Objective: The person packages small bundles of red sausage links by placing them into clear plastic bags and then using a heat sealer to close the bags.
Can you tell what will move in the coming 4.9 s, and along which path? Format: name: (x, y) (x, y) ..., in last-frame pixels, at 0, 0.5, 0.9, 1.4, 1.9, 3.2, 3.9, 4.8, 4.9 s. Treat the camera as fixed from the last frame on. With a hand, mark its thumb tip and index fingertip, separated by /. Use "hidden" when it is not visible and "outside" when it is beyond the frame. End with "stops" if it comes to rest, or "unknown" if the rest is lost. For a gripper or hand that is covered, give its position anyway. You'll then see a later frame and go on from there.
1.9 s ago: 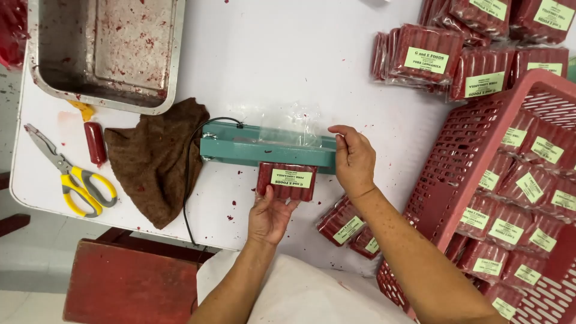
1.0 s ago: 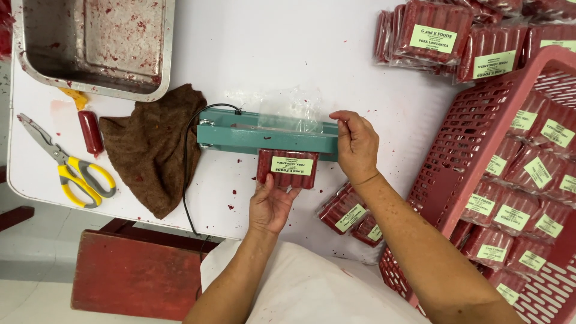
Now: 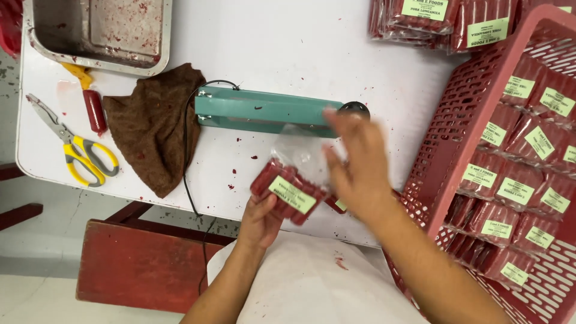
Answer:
labeled bag of red sausages: (288, 191) (283, 208) (288, 192) stops
labeled bag of red sausages: (337, 203) (337, 203) (355, 184) (325, 209) (303, 186) (291, 139) (291, 139) (280, 212) (277, 216)
left hand: (275, 193)/(275, 172) (288, 199)/(279, 190) (346, 188)/(334, 165) (324, 187)/(328, 183) (302, 177)/(301, 167) (276, 145)/(274, 136) (275, 146)/(274, 136) (276, 208)/(268, 191) (274, 210)/(265, 198)
right hand: (327, 148)/(327, 115) (319, 217)/(321, 195) (365, 196)/(386, 181) (344, 192)/(347, 191) (347, 118)/(356, 97) (344, 88)/(331, 87) (344, 88)/(332, 87) (288, 228)/(292, 195) (288, 242)/(290, 203)

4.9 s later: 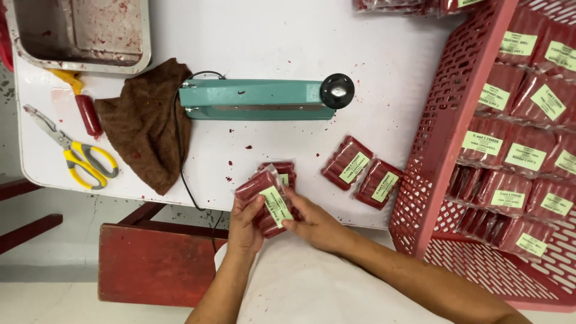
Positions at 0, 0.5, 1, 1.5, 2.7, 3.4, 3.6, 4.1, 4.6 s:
labeled bag of red sausages: (267, 202) (279, 183) (269, 179) stops
labeled bag of red sausages: (347, 162) (345, 162) (320, 198) (292, 192) (281, 181) (266, 215) (275, 220) (265, 210) (287, 162)
left hand: (265, 197)/(256, 185) (284, 179)/(257, 163) (316, 170)/(322, 158) (282, 179)/(292, 171) (264, 170)/(279, 158) (263, 202)/(280, 184) (263, 207)/(276, 192) (252, 198)/(255, 187) (283, 154)/(285, 143)
right hand: (280, 227)/(280, 188) (343, 166)/(367, 136) (315, 207)/(313, 165) (366, 142)/(366, 111) (365, 176)/(374, 149) (267, 182)/(265, 153) (182, 181)/(153, 145) (148, 208)/(133, 179) (301, 76)/(294, 62)

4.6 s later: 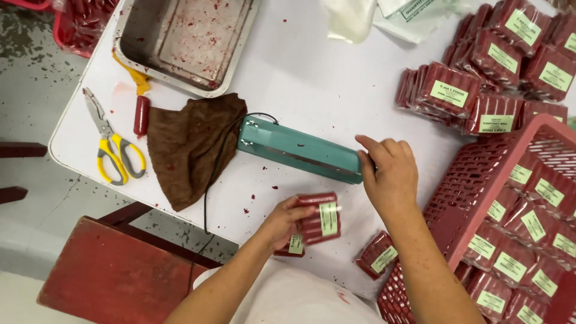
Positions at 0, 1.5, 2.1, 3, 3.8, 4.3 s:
labeled bag of red sausages: (319, 218) (309, 177) (310, 178) (310, 175) (290, 263) (301, 234)
left hand: (315, 210)/(316, 199) (297, 186)/(294, 174) (299, 184)/(295, 173) (303, 180)/(299, 172) (288, 247)/(284, 234) (301, 225)/(281, 204)
right hand: (361, 153)/(359, 141) (371, 148)/(359, 143) (371, 148)/(358, 145) (371, 144)/(359, 141) (306, 282)/(307, 248) (351, 258)/(373, 245)

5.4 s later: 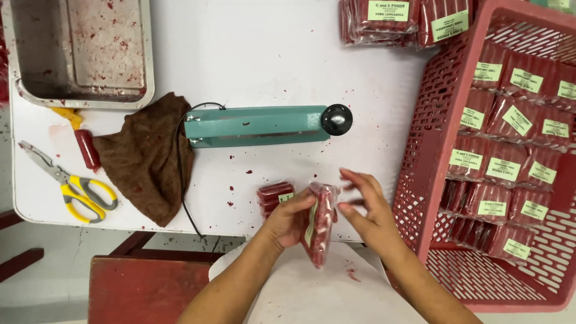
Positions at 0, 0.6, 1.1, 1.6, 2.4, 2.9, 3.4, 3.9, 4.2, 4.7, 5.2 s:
teal heat sealer with black knob: (261, 126) (261, 126) (253, 124) (256, 126) (246, 132) (239, 131) (241, 130) (254, 127) (263, 127) stops
labeled bag of red sausages: (320, 223) (298, 206) (279, 154) (276, 158) (270, 159) (266, 154) (267, 154) (279, 176) (273, 218) (278, 227) (277, 215)
left hand: (315, 198)/(325, 190) (292, 193)/(297, 183) (261, 157)/(264, 145) (263, 161)/(262, 150) (269, 161)/(263, 150) (268, 155)/(259, 141) (268, 161)/(263, 146) (273, 179)/(265, 171) (270, 225)/(261, 201) (278, 222)/(267, 213) (283, 209)/(278, 200)
right hand: (338, 205)/(341, 172) (384, 137)/(392, 117) (303, 103)/(298, 100) (324, 97)/(314, 94) (320, 107)/(310, 98) (322, 102)/(310, 96) (322, 104)/(310, 97) (311, 105)/(312, 88) (287, 222)/(286, 187) (309, 247)/(302, 223) (282, 201)/(298, 187)

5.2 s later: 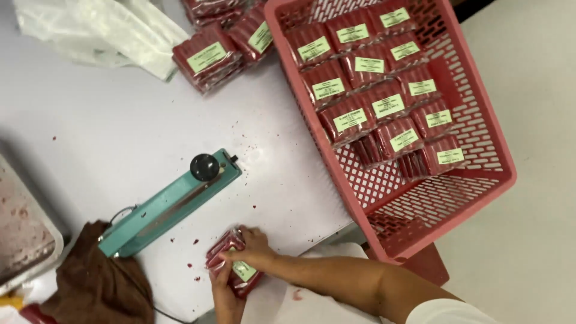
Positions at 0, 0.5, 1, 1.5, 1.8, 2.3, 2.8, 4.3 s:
labeled bag of red sausages: (236, 263) (323, 197) (293, 204) (416, 158) (377, 154) (356, 155) stops
labeled bag of red sausages: (206, 54) (206, 54) (206, 54) (206, 54) (206, 54) (206, 54) (212, 48) (206, 213)
left hand: (231, 257)/(225, 251) (333, 225)/(287, 166) (305, 208)/(284, 187) (426, 171)/(401, 121) (384, 165)/(373, 143) (299, 99)/(299, 77) (227, 59)/(199, 35) (199, 224)/(192, 215)
right hand: (219, 254)/(242, 226) (337, 209)/(339, 166) (297, 194)/(302, 167) (430, 158)/(421, 144) (386, 143)/(370, 141) (375, 142)/(357, 149) (397, 183)/(407, 168) (177, 167)/(181, 163)

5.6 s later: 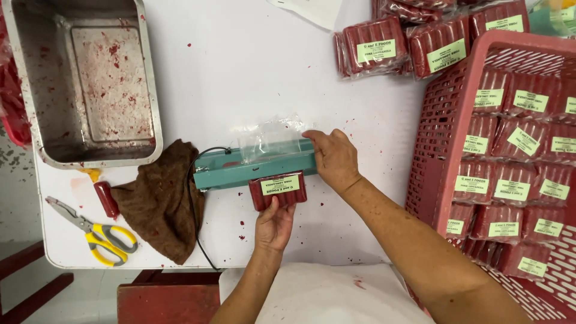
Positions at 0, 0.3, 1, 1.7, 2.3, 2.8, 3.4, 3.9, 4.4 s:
teal heat sealer with black knob: (257, 166) (257, 164) (259, 164) (269, 168) (282, 161) stops
labeled bag of red sausages: (278, 190) (278, 190) (280, 189) (295, 231) (477, 239) (472, 225) (463, 219) stops
stack of bagged red sausages: (373, 48) (373, 48) (373, 48) (373, 48) (373, 48) (373, 48) (372, 48) (378, 74) (400, 218)
left hand: (277, 197)/(268, 181) (277, 198)/(269, 182) (279, 202)/(275, 185) (294, 246)/(296, 212) (540, 262)/(552, 213) (486, 222)/(520, 210) (382, 32)/(359, 13) (394, 75)/(368, 64) (413, 229)/(382, 194)
right hand: (316, 144)/(307, 138) (316, 145)/(307, 138) (317, 142)/(309, 137) (354, 205)/(352, 176) (496, 261)/(508, 245) (478, 256)/(499, 248) (406, 49)/(394, 79) (402, 58)/(390, 70) (408, 219)/(418, 196)

